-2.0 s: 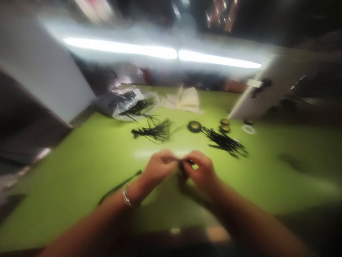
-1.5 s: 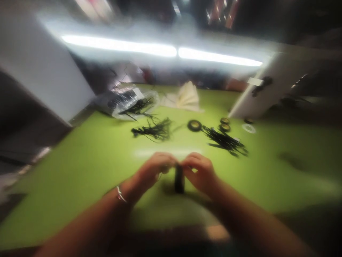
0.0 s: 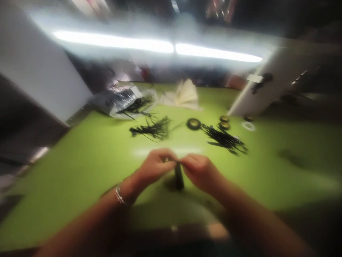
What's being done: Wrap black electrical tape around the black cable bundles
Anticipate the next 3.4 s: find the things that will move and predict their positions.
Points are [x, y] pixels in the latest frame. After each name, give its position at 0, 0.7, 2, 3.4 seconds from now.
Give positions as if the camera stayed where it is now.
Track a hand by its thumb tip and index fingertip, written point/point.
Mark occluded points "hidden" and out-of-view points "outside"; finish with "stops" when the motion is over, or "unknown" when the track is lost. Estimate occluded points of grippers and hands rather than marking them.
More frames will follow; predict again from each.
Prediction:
black electrical tape roll: [179, 178] [178, 171] [180, 168] [178, 173]
left hand: [178, 163]/[178, 165] [178, 159]/[178, 162] [172, 159]/[177, 162] [182, 169]/[190, 159]

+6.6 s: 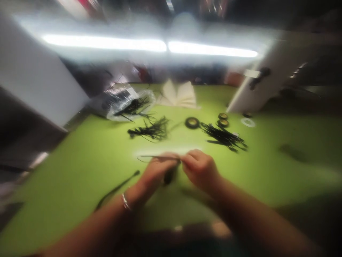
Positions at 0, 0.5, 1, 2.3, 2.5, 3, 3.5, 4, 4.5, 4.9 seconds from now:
black electrical tape roll: [170, 175] [171, 174] [172, 173] [175, 174] [174, 174] [183, 167] [182, 172] [174, 179] [175, 172] [175, 158]
right hand: [186, 160]/[182, 163] [183, 160]/[180, 165] [184, 160]/[183, 164] [185, 158]/[185, 165] [184, 160]/[184, 165] [188, 154]/[186, 157] [184, 160]/[181, 161] [184, 162]/[179, 161] [181, 163]/[183, 166] [183, 162]/[183, 168]

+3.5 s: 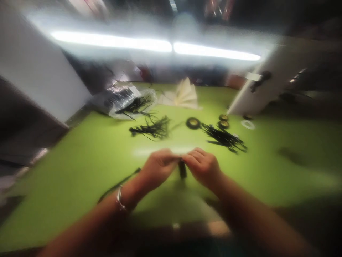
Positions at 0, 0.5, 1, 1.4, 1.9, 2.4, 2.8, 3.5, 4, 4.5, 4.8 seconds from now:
black electrical tape roll: [183, 170] [175, 177] [176, 170] [176, 156] [168, 178] [172, 152] [176, 167] [178, 172] [180, 168] [176, 175] [175, 177]
left hand: [178, 160]/[184, 160] [180, 164]/[179, 165] [176, 159]/[178, 162] [177, 162]/[182, 159] [177, 167]/[176, 170] [174, 160]/[174, 167] [175, 162]/[179, 159] [179, 161]/[181, 159] [174, 163]/[175, 166] [176, 161]/[177, 163] [178, 157]/[176, 170]
right hand: [186, 159]/[182, 159] [186, 160]/[181, 159] [182, 162]/[184, 165] [184, 161]/[184, 166] [187, 159]/[181, 159] [184, 160]/[184, 166] [184, 159]/[185, 166] [185, 159]/[184, 162] [185, 160]/[182, 162] [187, 157]/[183, 159] [187, 160]/[182, 159]

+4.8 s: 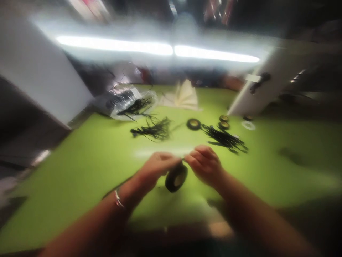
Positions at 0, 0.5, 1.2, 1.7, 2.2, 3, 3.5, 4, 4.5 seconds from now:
black electrical tape roll: [176, 177] [173, 154] [179, 169] [176, 175] [173, 155] [177, 164] [181, 166] [175, 177] [181, 175]
left hand: [180, 158]/[177, 170] [175, 159]/[177, 163] [179, 164]/[183, 164] [178, 165]/[179, 164] [175, 160]/[178, 162] [179, 166]/[183, 164] [186, 165]/[186, 165] [181, 161]/[180, 169] [182, 163]/[182, 163]
right hand: [189, 161]/[184, 160] [186, 158]/[182, 163] [187, 158]/[188, 165] [188, 161]/[184, 162] [182, 160]/[184, 165] [186, 161]/[182, 164] [191, 155]/[188, 157] [190, 158]/[185, 159] [188, 160]/[191, 166]

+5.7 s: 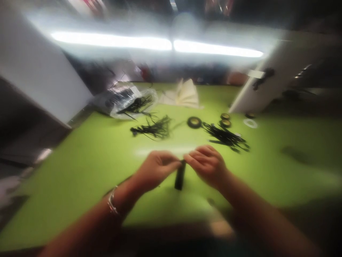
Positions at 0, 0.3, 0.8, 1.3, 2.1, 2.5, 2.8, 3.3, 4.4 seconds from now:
black electrical tape roll: [180, 178] [175, 172] [182, 171] [181, 171] [178, 169] [176, 172] [177, 177] [174, 150] [172, 159]
left hand: [181, 164]/[182, 167] [178, 162]/[178, 166] [180, 162]/[185, 163] [179, 161]/[183, 164] [179, 162]/[183, 166] [177, 163]/[179, 166] [179, 165]/[182, 166] [174, 159]/[178, 162] [174, 159]/[178, 160]
right hand: [189, 160]/[183, 158] [184, 163]/[182, 160] [188, 162]/[189, 165] [186, 163]/[183, 162] [185, 162]/[186, 165] [189, 159]/[185, 161] [189, 158]/[184, 158] [182, 160]/[185, 167] [182, 161]/[182, 161]

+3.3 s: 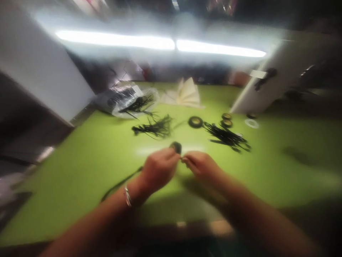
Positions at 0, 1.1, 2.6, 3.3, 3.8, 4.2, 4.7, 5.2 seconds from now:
black electrical tape roll: [175, 149] [173, 158] [174, 149] [178, 166] [181, 174] [177, 180] [180, 171] [184, 162]
thin black cable bundle: [182, 158] [183, 156] [184, 158] [187, 158] [189, 159] [188, 162] [186, 156] [192, 154]
left hand: [175, 158]/[179, 161] [176, 158]/[180, 159] [177, 157]/[181, 158] [176, 165]/[187, 153] [178, 167]/[191, 159] [184, 171]/[188, 171] [185, 157]/[188, 155] [192, 172]/[195, 155]
right hand: [183, 159]/[186, 166] [184, 160]/[184, 160] [183, 159]/[182, 158] [189, 161]/[190, 166] [189, 162]/[189, 166] [191, 160]/[194, 167] [192, 158]/[190, 161] [196, 153]/[195, 157]

